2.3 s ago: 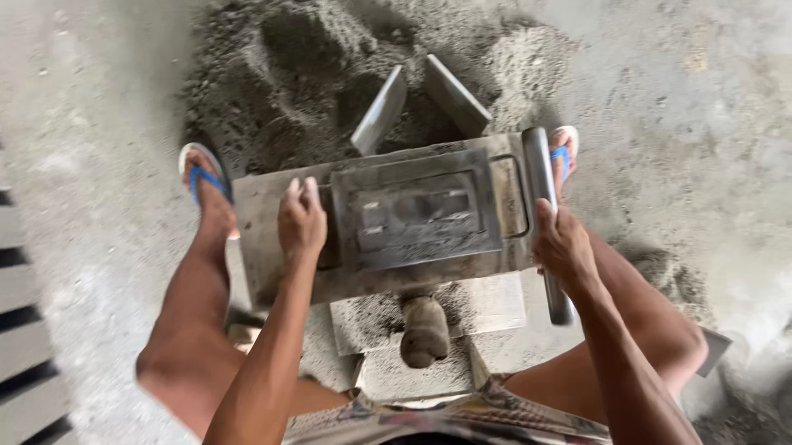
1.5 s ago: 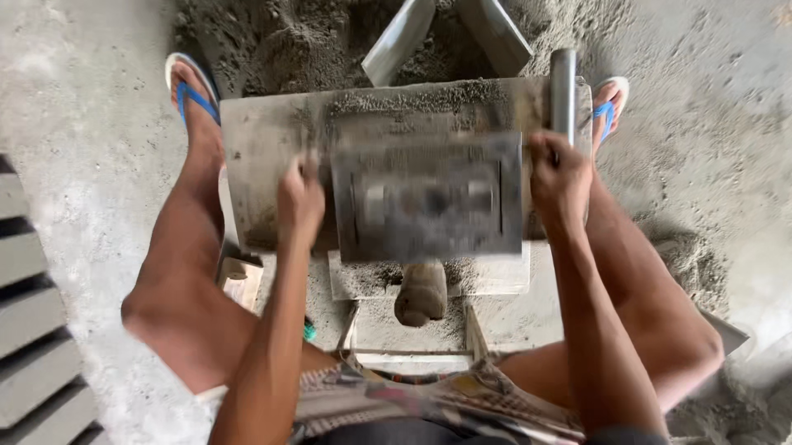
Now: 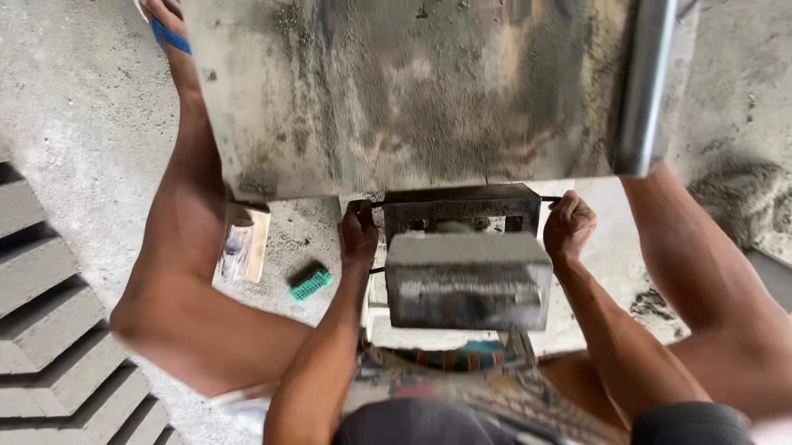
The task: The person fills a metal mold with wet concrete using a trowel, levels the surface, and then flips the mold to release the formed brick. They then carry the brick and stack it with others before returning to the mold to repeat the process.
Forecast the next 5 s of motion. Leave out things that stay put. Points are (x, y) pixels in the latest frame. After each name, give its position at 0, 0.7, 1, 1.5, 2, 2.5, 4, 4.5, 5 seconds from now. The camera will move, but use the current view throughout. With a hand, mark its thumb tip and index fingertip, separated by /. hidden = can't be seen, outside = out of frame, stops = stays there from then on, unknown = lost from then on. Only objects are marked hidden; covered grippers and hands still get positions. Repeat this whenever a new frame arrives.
metal press lid with handle: (468, 294) (464, 270) (459, 269) (436, 238) (242, 112) (246, 118) stops
gray concrete brick: (468, 252) (468, 252) (468, 252) (468, 252) (468, 252) (468, 252) hidden hidden outside
left hand: (366, 205)/(371, 213) (457, 287)/(441, 266) (496, 341)/(495, 294) (454, 272)/(436, 220) (261, 88)/(218, 86) (338, 226)/(379, 230) unknown
right hand: (570, 196)/(547, 213) (623, 314)/(618, 278) (570, 384)/(601, 327) (524, 301)/(546, 239) (250, 62)/(200, 10) (620, 228)/(602, 228) unknown

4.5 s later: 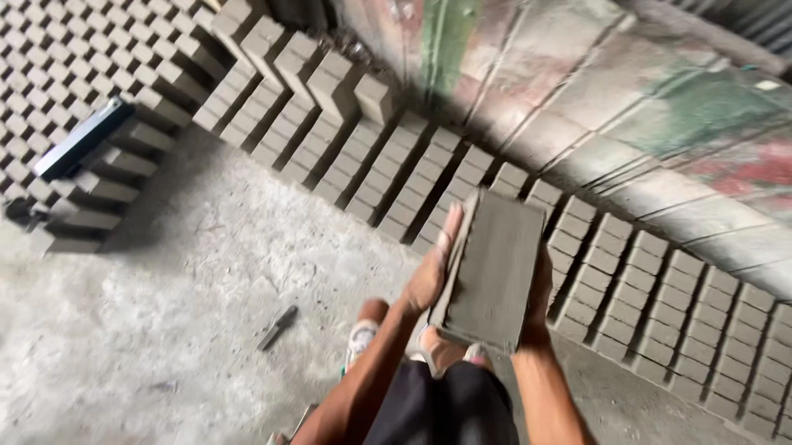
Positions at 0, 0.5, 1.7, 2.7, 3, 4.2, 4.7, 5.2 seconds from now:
gray concrete brick: (491, 269) (315, 83) (360, 107) (363, 106) (363, 106) hidden hidden hidden
dark rectangular base plate: hidden hidden (357, 136) (351, 141) (317, 148) outside outside outside
left hand: (446, 245)/(460, 215) (290, 84)/(308, 71) (352, 108)/(357, 116) (335, 127)/(340, 121) (304, 128)/(317, 132) outside outside outside
right hand: (550, 261)/(525, 240) (364, 126)/(368, 123) (374, 111)/(374, 120) (360, 143)/(362, 147) (345, 141)/(347, 151) outside outside outside

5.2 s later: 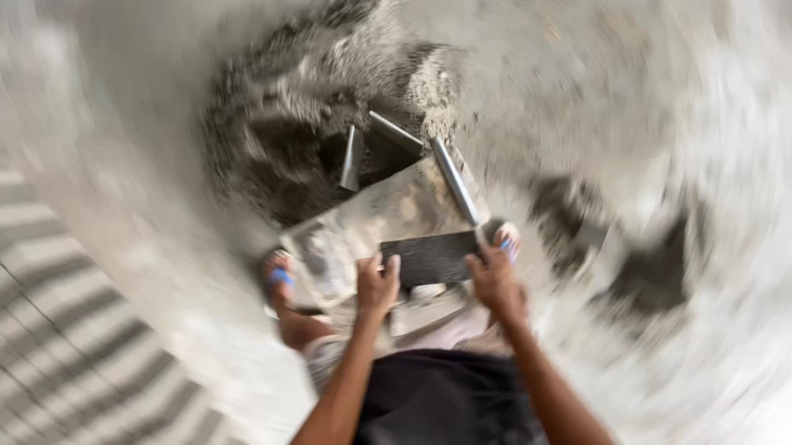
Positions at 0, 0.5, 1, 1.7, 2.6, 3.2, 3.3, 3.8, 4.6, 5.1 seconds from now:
rectangular metal mold with handles: (453, 284) (453, 284) (453, 284) (453, 284) (444, 278) (420, 251) (412, 234) (404, 213) stops
dark rectangular base plate: (429, 260) (427, 230) (396, 207) (403, 220) (403, 220) (403, 220) (403, 220) hidden hidden hidden
flat metal scraper: (351, 158) (351, 158) (351, 158) (351, 158) (351, 158) (351, 158) (351, 158) (351, 158) (370, 46) (350, 102)
flat metal scraper: (395, 136) (395, 136) (395, 136) (395, 136) (395, 136) (395, 136) (395, 136) (395, 136) (466, 74) (369, 90)
left hand: (394, 266)/(380, 262) (421, 241)/(395, 242) (391, 220)/(364, 222) (389, 258)/(387, 265) (402, 287)/(403, 298) (359, 278)/(373, 282) (351, 263)/(364, 266) (335, 220)/(334, 223) (360, 62)/(358, 65) (345, 116)/(345, 123)
right hand: (466, 267)/(481, 258) (444, 214)/(448, 198) (419, 198)/(420, 184) (451, 214)/(455, 216) (474, 256)/(481, 248) (468, 212)/(461, 216) (459, 194)/(451, 198) (442, 163)/(443, 166) (465, 66)/(469, 68) (382, 96)/(382, 97)

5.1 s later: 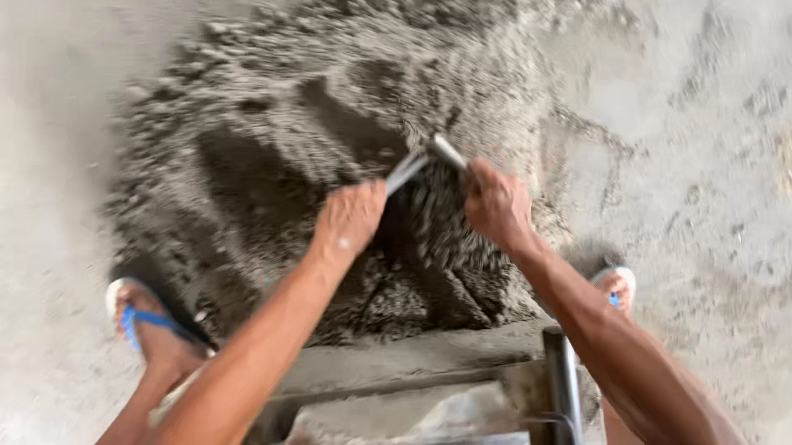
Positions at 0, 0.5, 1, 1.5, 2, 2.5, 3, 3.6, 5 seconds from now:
flat metal scraper: (403, 174) (234, 81) (336, 201) (314, 259) (316, 257) outside outside outside (247, 287)
flat metal scraper: (450, 161) (403, 45) (382, 175) (446, 227) (444, 227) (511, 336) outside outside (358, 352)
left hand: (381, 198)/(374, 209) (233, 122)/(229, 126) (328, 242)/(326, 238) (312, 296)/(311, 285) (318, 306)/(318, 291) outside outside outside (242, 334)/(242, 307)
right hand: (471, 187)/(470, 187) (422, 60)/(429, 66) (405, 198)/(410, 199) (456, 250)/(461, 271) (449, 260)/(436, 276) (509, 387)/(487, 400) outside outside (352, 361)/(356, 344)

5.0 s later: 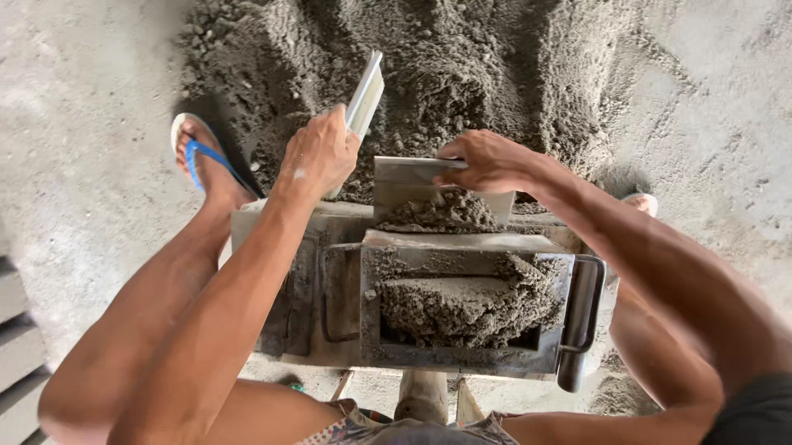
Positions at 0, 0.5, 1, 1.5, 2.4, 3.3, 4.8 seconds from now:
flat metal scraper: (363, 105) (367, 231) (404, 285) (494, 331) (394, 289) (338, 165) (433, 130)
flat metal scraper: (439, 189) (425, 275) (529, 298) (462, 356) (562, 295) (607, 177) (506, 140)
left hand: (352, 145)/(345, 130) (356, 298)/(344, 256) (414, 365)/(394, 331) (443, 350)/(478, 329) (402, 372)/(393, 331) (326, 189)/(320, 166) (177, 254)/(178, 237)
right hand: (439, 188)/(438, 183) (507, 306)/(462, 282) (565, 388)/(544, 338) (514, 393)/(512, 387) (582, 407)/(559, 375) (599, 208)/(628, 211) (523, 289)/(506, 264)

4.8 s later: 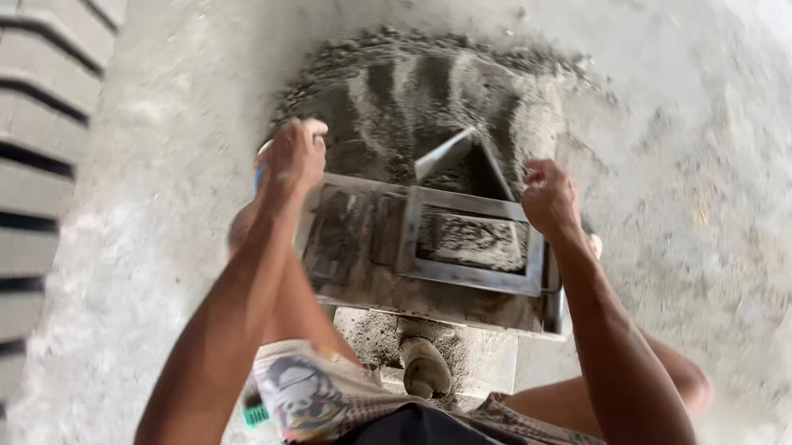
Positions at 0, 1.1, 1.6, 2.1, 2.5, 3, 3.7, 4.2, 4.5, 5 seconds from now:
wooden tamper block with handle: hidden (236, 314) (432, 165) (506, 231) (495, 235) (512, 225) (474, 236) (479, 240) (479, 242) (486, 237)
steel pipe: (553, 284) (553, 284) (553, 284) (556, 263) (570, 262) (717, 233) (525, 286) (526, 292) (559, 254) (508, 292)
left hand: (320, 142)/(317, 139) (234, 314)/(220, 305) (446, 183)/(433, 140) (556, 260)/(530, 222) (540, 266)/(526, 227) (549, 263)/(541, 219) (444, 271)/(454, 209) stops
right hand: (526, 185)/(516, 174) (152, 251)/(181, 261) (544, 215)/(543, 233) (551, 251)/(564, 254) (570, 250)/(573, 257) (734, 226)/(732, 218) (533, 239)/(519, 264) (525, 240)/(510, 269) (554, 262)/(540, 264) (516, 258)/(496, 291)

